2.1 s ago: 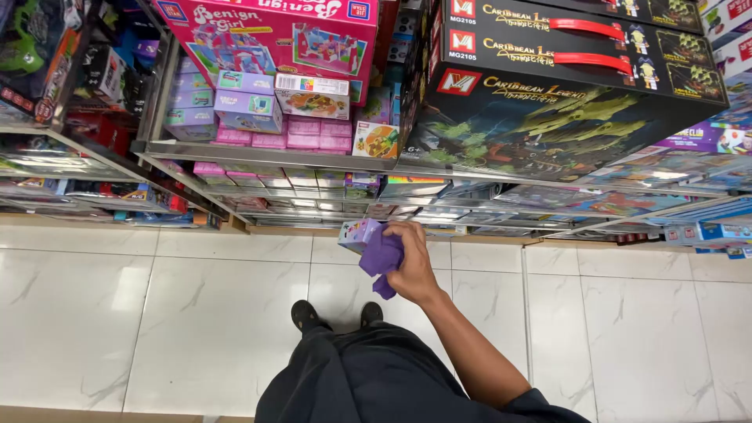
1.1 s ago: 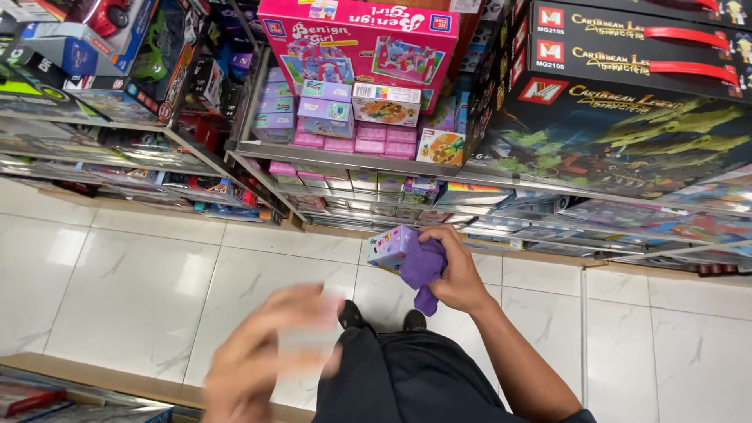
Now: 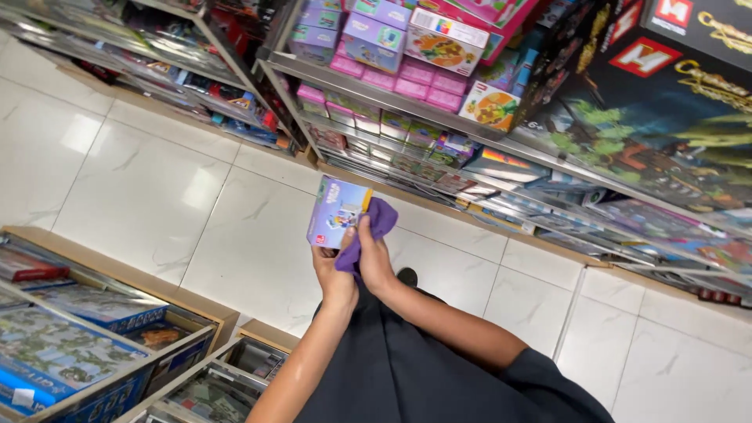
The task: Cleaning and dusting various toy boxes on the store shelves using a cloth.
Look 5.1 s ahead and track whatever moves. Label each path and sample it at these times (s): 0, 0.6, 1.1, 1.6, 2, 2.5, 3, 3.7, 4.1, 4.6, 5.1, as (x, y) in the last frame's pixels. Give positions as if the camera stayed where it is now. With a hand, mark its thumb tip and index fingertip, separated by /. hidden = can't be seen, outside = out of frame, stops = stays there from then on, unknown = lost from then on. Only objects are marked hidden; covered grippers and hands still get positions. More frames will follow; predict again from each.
purple cloth: (374, 226) (403, 231) (454, 172) (413, 191) (427, 194) (399, 188) (438, 226) (450, 173) (436, 184) (448, 192) (460, 188)
small lilac toy box: (338, 213) (366, 228) (319, 249) (318, 233) (311, 237) (316, 240) (337, 203) (320, 242) (321, 251) (327, 249) (324, 258)
left hand: (352, 233)/(337, 222) (369, 247)/(353, 236) (329, 267)/(312, 260) (327, 257)/(311, 249) (320, 260)/(307, 252) (327, 261)/(312, 252) (342, 227)/(329, 216) (328, 262)/(313, 255) (326, 272)/(312, 265) (332, 270)/(318, 263) (328, 277)/(313, 270)
right hand: (370, 219)/(350, 216) (411, 208)/(412, 200) (444, 162)/(471, 160) (408, 180)/(431, 163) (422, 191)/(439, 162) (397, 187)/(406, 168) (435, 206)/(445, 194) (451, 153)/(474, 148) (453, 144)/(464, 149) (455, 166)/(472, 159) (496, 162)/(490, 155)

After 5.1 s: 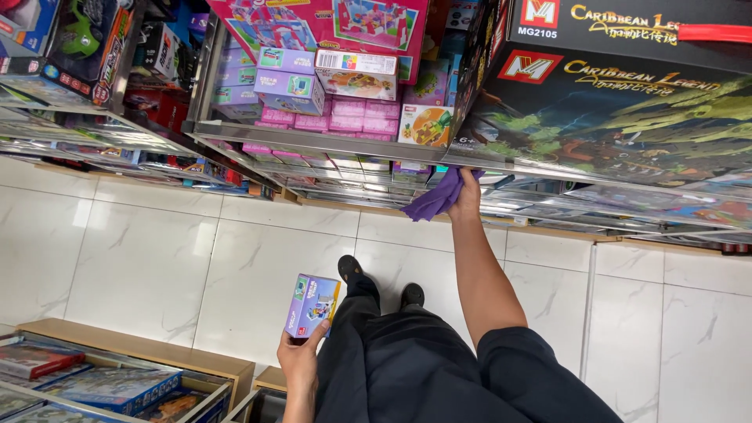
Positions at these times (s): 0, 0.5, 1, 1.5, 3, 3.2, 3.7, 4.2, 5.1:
purple cloth: (437, 196) (439, 191) (449, 193) (459, 205) (475, 217) (452, 233) (450, 250) (467, 268) (427, 261)
small lilac toy box: (313, 307) (301, 208) (358, 108) (357, 88) stops
white and orange pineapple toy box: (425, 126) (425, 126) (425, 126) (425, 126) (449, 190) (441, 238) (439, 293) (445, 325) (381, 249)
left hand: (324, 321)/(309, 316) (312, 229)/(274, 200) (340, 125)/(343, 90) (398, 195)/(395, 184) (409, 218)/(398, 206) (414, 267)/(407, 247) (413, 293)/(408, 272) (408, 301)/(406, 279) (387, 268)/(375, 247)
right hand: (465, 164)/(459, 158) (475, 155)/(461, 149) (486, 151)/(477, 142) (493, 156)/(487, 148) (466, 204)/(469, 200) (440, 236)/(455, 218) (415, 258)/(409, 241) (414, 274)/(409, 262) (438, 236)/(435, 228)

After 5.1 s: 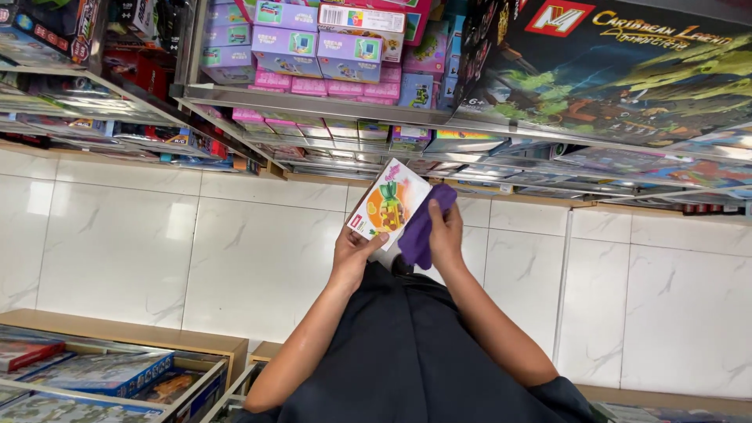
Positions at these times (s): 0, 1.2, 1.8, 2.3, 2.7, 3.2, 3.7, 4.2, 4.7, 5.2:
purple cloth: (423, 228) (491, 242) (478, 177) (485, 187) (502, 233) (430, 225) (432, 207) (416, 183) (406, 158) (412, 155)
white and orange pineapple toy box: (389, 204) (471, 144) (469, 136) (490, 137) (516, 179) (438, 160) (429, 144) (418, 102) (419, 72) (432, 72)
left hand: (385, 236)/(371, 216) (443, 151)/(435, 134) (431, 135)/(421, 134) (448, 152)/(443, 142) (434, 129)/(431, 136) (422, 170)/(421, 166) (400, 133)/(399, 132) (385, 128)/(381, 93) (382, 119)/(387, 84) (384, 121)/(388, 86)
right hand: (434, 202)/(430, 195) (487, 216)/(493, 211) (481, 142)/(488, 142) (503, 152)/(502, 152) (527, 203)/(523, 202) (454, 188)/(449, 187) (444, 170)/(437, 174) (428, 149)/(425, 152) (427, 123)/(432, 120) (434, 116)/(441, 119)

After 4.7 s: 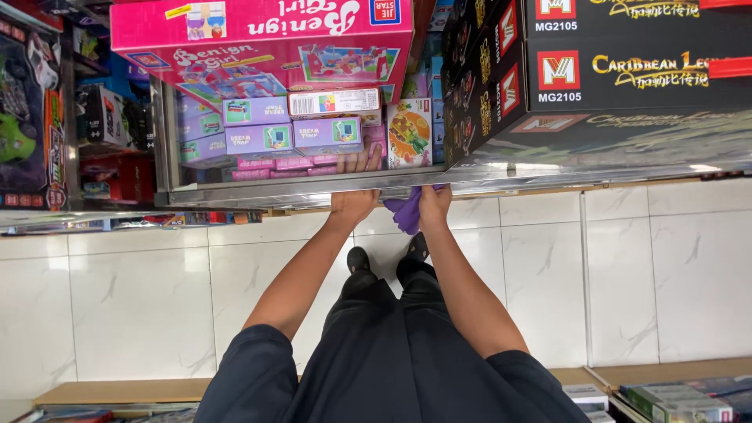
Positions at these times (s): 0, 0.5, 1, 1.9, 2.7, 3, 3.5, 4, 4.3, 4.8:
purple cloth: (408, 210) (413, 206) (475, 216) (549, 285) (482, 260) (470, 306) (507, 321) (526, 294) (538, 285) (541, 275)
white and orange pineapple toy box: (409, 133) (429, 144) stops
shiny teal holographic toy box: hidden hidden hidden (503, 196) (461, 311) (468, 364) (492, 374) (533, 292) (552, 303) (507, 240)
left hand: (377, 181)/(377, 148) (380, 182)/(378, 149) (391, 242)/(392, 215) (468, 210)/(468, 189) (438, 310)/(428, 291) (429, 336)/(425, 317) (456, 357)/(444, 334) (493, 311)/(475, 290) (512, 337)/(493, 310) (465, 253)/(458, 229)
right hand: (423, 173)/(428, 167) (430, 166)/(437, 164) (480, 194)/(491, 193) (572, 271)/(548, 273) (470, 256)/(478, 235) (433, 340)/(431, 306) (470, 310)/(472, 316) (545, 268)/(519, 253) (551, 261)/(522, 251) (551, 255)/(536, 267)

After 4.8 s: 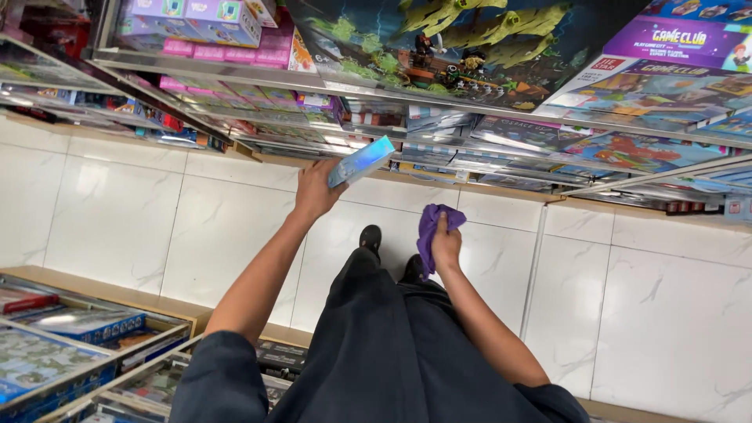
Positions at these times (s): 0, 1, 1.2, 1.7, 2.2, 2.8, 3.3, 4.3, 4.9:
purple cloth: (434, 234) (485, 300) (484, 296) (479, 311) (476, 300) (484, 286) (475, 185) (411, 188) (376, 266)
shiny teal holographic toy box: (361, 162) (348, 98) stops
blue toy box with white stripes: (439, 123) hidden hidden hidden hidden (435, 136) (424, 199) (345, 229) (363, 205)
left hand: (346, 186)/(341, 160) (357, 128)/(355, 114) (400, 136)/(397, 111) (407, 128)/(400, 132) (397, 126)/(398, 124) (404, 153)/(407, 131) (425, 217)/(416, 184) (319, 253)/(267, 234) (344, 236)/(321, 219)
right hand: (444, 214)/(433, 228) (508, 294)/(490, 295) (508, 294)/(489, 294) (499, 306)/(484, 306) (495, 294)/(479, 295) (502, 284)/(485, 286) (463, 188)/(477, 176) (408, 158)/(392, 160) (410, 190)/(385, 182)

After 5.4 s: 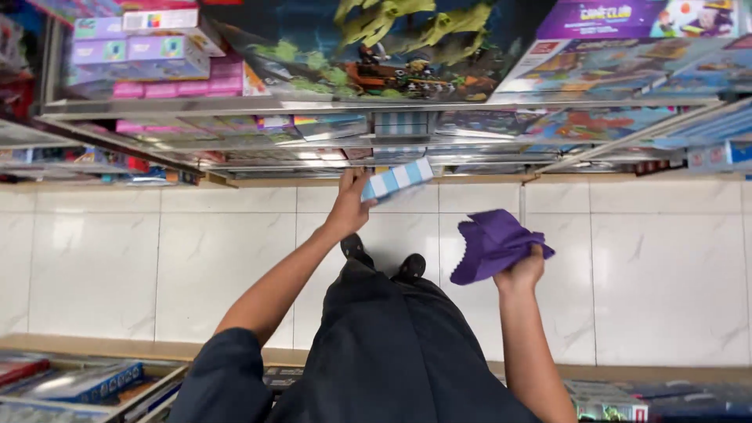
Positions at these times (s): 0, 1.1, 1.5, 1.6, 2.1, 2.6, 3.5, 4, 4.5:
purple cloth: (496, 246) (469, 354) (478, 324) (481, 317) (498, 282) (543, 293) (719, 203) (668, 190) (607, 248)
blue toy box with white stripes: (397, 180) (378, 143) (395, 137) (395, 137) hidden hidden hidden hidden hidden
purple Game Club toy box: (617, 49) (617, 49) (617, 49) (617, 49) (617, 49) (606, 82) (655, 174) (619, 211) (625, 289)
left hand: (373, 202)/(373, 173) (368, 132)/(362, 135) (374, 159)/(369, 128) (384, 178)/(380, 142) (524, 128)/(542, 79) (515, 106)/(527, 77) (546, 180)/(526, 115) (523, 231)/(507, 216) (517, 325)/(494, 292)
right hand: (535, 241)/(515, 224) (503, 372)/(497, 356) (508, 334)/(494, 315) (510, 323)/(493, 303) (533, 290)/(516, 277) (576, 301)/(556, 286) (692, 190)/(676, 184) (605, 238)/(633, 183) (590, 285)/(607, 234)

